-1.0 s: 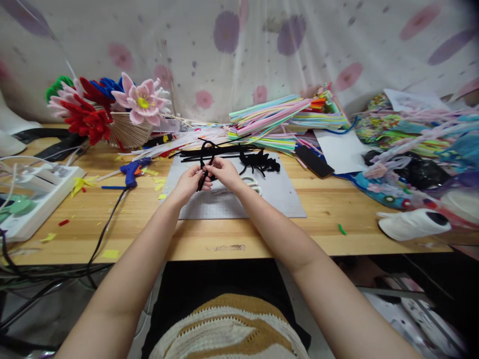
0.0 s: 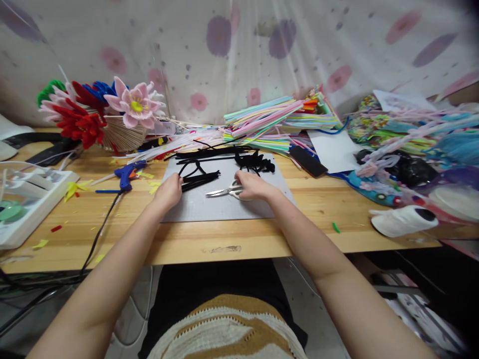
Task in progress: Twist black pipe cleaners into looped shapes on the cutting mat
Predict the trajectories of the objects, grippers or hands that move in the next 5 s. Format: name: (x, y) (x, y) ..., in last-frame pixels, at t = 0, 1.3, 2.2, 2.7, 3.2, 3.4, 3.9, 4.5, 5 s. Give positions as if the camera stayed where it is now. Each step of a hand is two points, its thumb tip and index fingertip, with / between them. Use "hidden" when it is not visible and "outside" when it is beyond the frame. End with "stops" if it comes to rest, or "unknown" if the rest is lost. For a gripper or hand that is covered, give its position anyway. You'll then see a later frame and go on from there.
white-handled scissors: (229, 190) (220, 177) (212, 172) (213, 173) (216, 172) (217, 171) (231, 171) (239, 187) (238, 187)
long black pipe cleaner: (192, 164) (189, 166) (188, 161) (200, 166) (206, 165) (205, 166) (194, 163) hidden hidden
left hand: (182, 178)/(181, 182) (181, 182)/(179, 182) (179, 171)/(180, 174) (192, 180)/(192, 185) (193, 182)/(196, 186) (192, 181)/(197, 185) (184, 174)/(189, 175) (197, 161)/(198, 161) (183, 153)/(185, 149)
right hand: (239, 193)/(234, 182) (235, 179)/(229, 174) (219, 158)/(203, 181) (227, 161)/(202, 177) (230, 158)/(207, 173) (229, 157)/(211, 173) (228, 168)/(229, 181) (246, 190)/(240, 185) (248, 190)/(241, 184)

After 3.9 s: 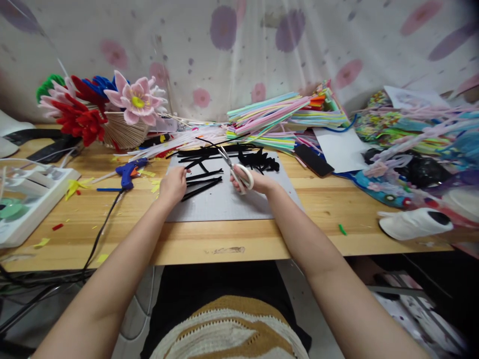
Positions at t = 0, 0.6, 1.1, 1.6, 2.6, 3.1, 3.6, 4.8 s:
white-handled scissors: (236, 171) (242, 187) (241, 186) (241, 186) (241, 186) (241, 186) (241, 186) (240, 165)
long black pipe cleaner: hidden hidden (218, 148) (210, 154) (209, 142) (213, 147) (214, 170) (194, 166)
left hand: (187, 173)/(191, 174) (200, 159)/(200, 159) (185, 151)/(187, 146) (183, 168)/(185, 164) (208, 168)/(210, 170) (210, 174)/(211, 176) (205, 184)/(207, 185) (183, 179)/(184, 183)
right hand: (231, 167)/(232, 181) (250, 189)/(244, 184) (252, 189)/(245, 183) (230, 158)/(232, 137) (208, 168)/(214, 174) (207, 175)/(215, 177) (219, 163)/(226, 167) (240, 157)/(232, 170)

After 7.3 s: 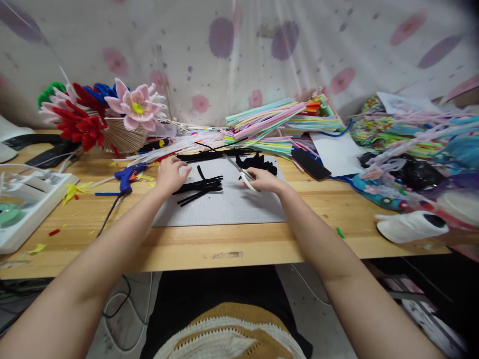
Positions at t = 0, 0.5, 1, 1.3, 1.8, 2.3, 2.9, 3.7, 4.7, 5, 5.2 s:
white-handled scissors: (242, 175) (246, 189) (245, 190) (258, 187) stops
long black pipe cleaner: hidden hidden (201, 143) (205, 106) (207, 150) (210, 142) (210, 149) (208, 148) (219, 172) (218, 174) (217, 175)
left hand: (190, 168)/(188, 166) (186, 162)/(188, 162) (169, 141)/(169, 139) (166, 139)/(166, 135) (175, 165)/(177, 162) (207, 180)/(204, 180) (208, 187)/(208, 186) (208, 191)/(209, 189) (205, 199)/(206, 196) (203, 202)/(202, 199) (203, 202)/(202, 199)
right hand: (241, 185)/(244, 180) (254, 191)/(250, 189) (251, 186)/(248, 179) (232, 163)/(232, 145) (234, 137)/(232, 136) (208, 160)/(209, 166) (209, 164)/(209, 168) (205, 167)/(209, 170) (218, 165)/(219, 168) (224, 158)/(219, 166) (224, 156)/(220, 165)

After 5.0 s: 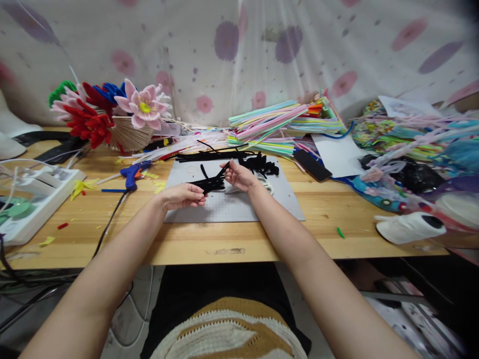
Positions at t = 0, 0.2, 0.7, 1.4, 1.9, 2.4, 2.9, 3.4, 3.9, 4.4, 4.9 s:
white-handled scissors: (261, 184) (261, 184) (261, 184) (249, 189) (251, 180) (226, 178) (218, 176) (222, 175) (223, 173) (243, 170) (270, 187)
long black pipe cleaner: (222, 173) (221, 174) (217, 176) (202, 175) (199, 174) (200, 167) (206, 167) (211, 170) (212, 171) (204, 174) hidden
left hand: (206, 199)/(205, 196) (207, 199)/(205, 197) (204, 204)/(203, 201) (198, 181)/(199, 181) (195, 181)/(193, 185) (197, 175)/(197, 181) (202, 175)/(202, 180) (207, 178)/(209, 183) (207, 180)/(210, 186) (203, 181)/(202, 178) (208, 178)/(213, 173)
right hand: (227, 157)/(223, 165) (227, 155)/(223, 164) (221, 157)/(222, 163) (250, 186)/(247, 182) (259, 186)/(255, 180) (225, 165)/(218, 185) (224, 162)/(211, 184) (229, 160)/(214, 181) (231, 158)/(217, 177) (239, 172)/(240, 179) (278, 190)/(271, 188)

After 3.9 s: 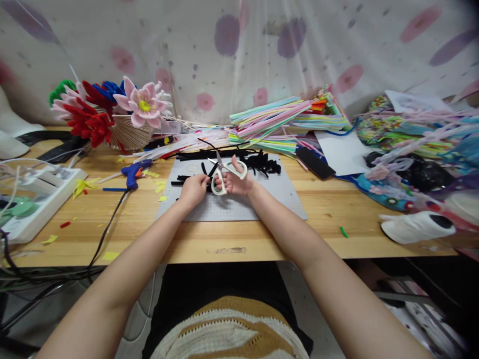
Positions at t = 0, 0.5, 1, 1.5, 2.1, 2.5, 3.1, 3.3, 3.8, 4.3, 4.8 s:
white-handled scissors: (224, 172) (244, 168) (272, 185) (274, 182) stops
bunch of cut black pipe cleaners: (180, 181) (208, 184) (207, 174) (211, 172) (212, 173) (214, 173) (210, 172) stops
short black pipe cleaner: hidden hidden hidden hidden hidden hidden (218, 166) (218, 179) stops
left hand: (208, 179)/(210, 184) (203, 180)/(203, 177) (208, 177)/(214, 172) (211, 180)/(218, 169) (202, 180)/(205, 174) (202, 174)/(205, 169) (213, 176)/(215, 176) (219, 177)/(219, 180) (220, 184)/(221, 182) (222, 185)/(221, 185) (223, 189)/(221, 189)
right hand: (232, 156)/(217, 176) (240, 170)/(241, 177) (280, 189)/(273, 186) (279, 179)/(273, 175) (220, 176)/(218, 175) (225, 168)/(223, 169) (225, 169)/(227, 171) (218, 176)/(222, 178) (218, 177)/(223, 178) (217, 178)/(222, 179) (215, 181)/(221, 181)

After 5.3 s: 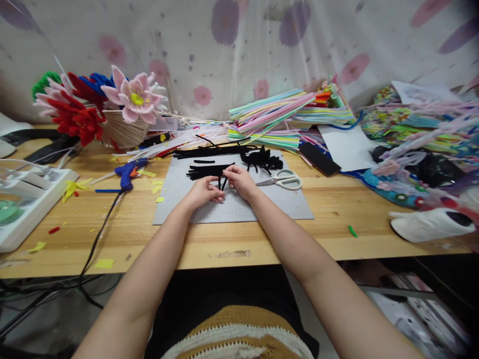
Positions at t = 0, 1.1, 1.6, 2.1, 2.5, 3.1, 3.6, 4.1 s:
left hand: (227, 193)/(222, 180) (229, 193)/(224, 181) (230, 193)/(224, 181) (230, 192)/(222, 181) (230, 194)/(225, 182) (212, 182)/(211, 180) (206, 175)/(207, 170) (204, 171)/(205, 169)
right hand: (222, 171)/(228, 174) (224, 168)/(223, 172) (222, 169)/(224, 171) (221, 167)/(223, 173) (222, 168)/(226, 173) (231, 177)/(226, 176) (234, 168)/(230, 168) (229, 167)/(229, 167)

